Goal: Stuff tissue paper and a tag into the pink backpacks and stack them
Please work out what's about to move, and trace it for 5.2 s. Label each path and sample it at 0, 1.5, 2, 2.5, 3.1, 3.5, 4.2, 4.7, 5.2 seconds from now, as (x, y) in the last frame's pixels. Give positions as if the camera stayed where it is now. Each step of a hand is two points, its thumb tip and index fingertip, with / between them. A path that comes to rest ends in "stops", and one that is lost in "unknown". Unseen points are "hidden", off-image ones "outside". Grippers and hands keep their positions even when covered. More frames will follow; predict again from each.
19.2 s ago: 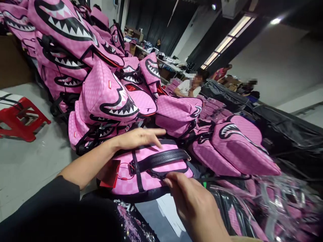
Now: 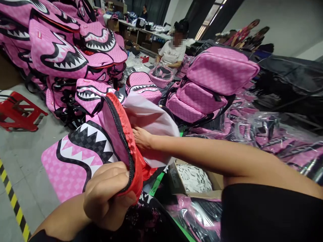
pink shark-mouth backpack with red lining: hidden (104, 191) (140, 208) (138, 197) (134, 186) (134, 184) (132, 180) (131, 178) (133, 177)
white tissue paper sheet: (151, 128) (162, 191) (164, 195) (165, 199) (158, 193) (159, 196) (155, 197) stops
right hand: (135, 150)/(125, 139) (132, 195)/(128, 179) unknown

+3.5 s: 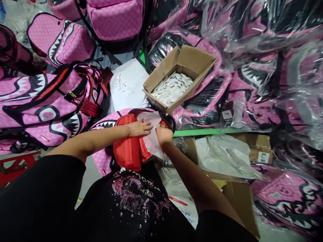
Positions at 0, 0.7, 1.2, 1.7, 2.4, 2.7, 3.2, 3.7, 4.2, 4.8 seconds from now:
left hand: (142, 133)/(149, 135) (147, 128)/(151, 125) (144, 132)/(152, 123) (145, 130)/(152, 124) (148, 129)/(155, 120) (159, 120)/(161, 113) (119, 129)/(115, 116) (115, 123)/(113, 115) stops
right hand: (159, 129)/(158, 128) (145, 140)/(154, 132) (151, 141)/(156, 138) (145, 142)/(152, 135) unknown

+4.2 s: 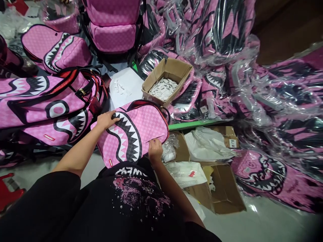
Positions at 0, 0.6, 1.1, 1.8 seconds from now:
pink shark-mouth backpack with red lining: (131, 133) (133, 134) (133, 134) (127, 126)
left hand: (120, 119)/(115, 112) (120, 118)/(115, 111) (121, 118)/(115, 111) (154, 158)/(138, 119)
right hand: (151, 142)/(148, 143) (167, 141)/(168, 140) (144, 157)/(143, 158) (175, 129)/(172, 128)

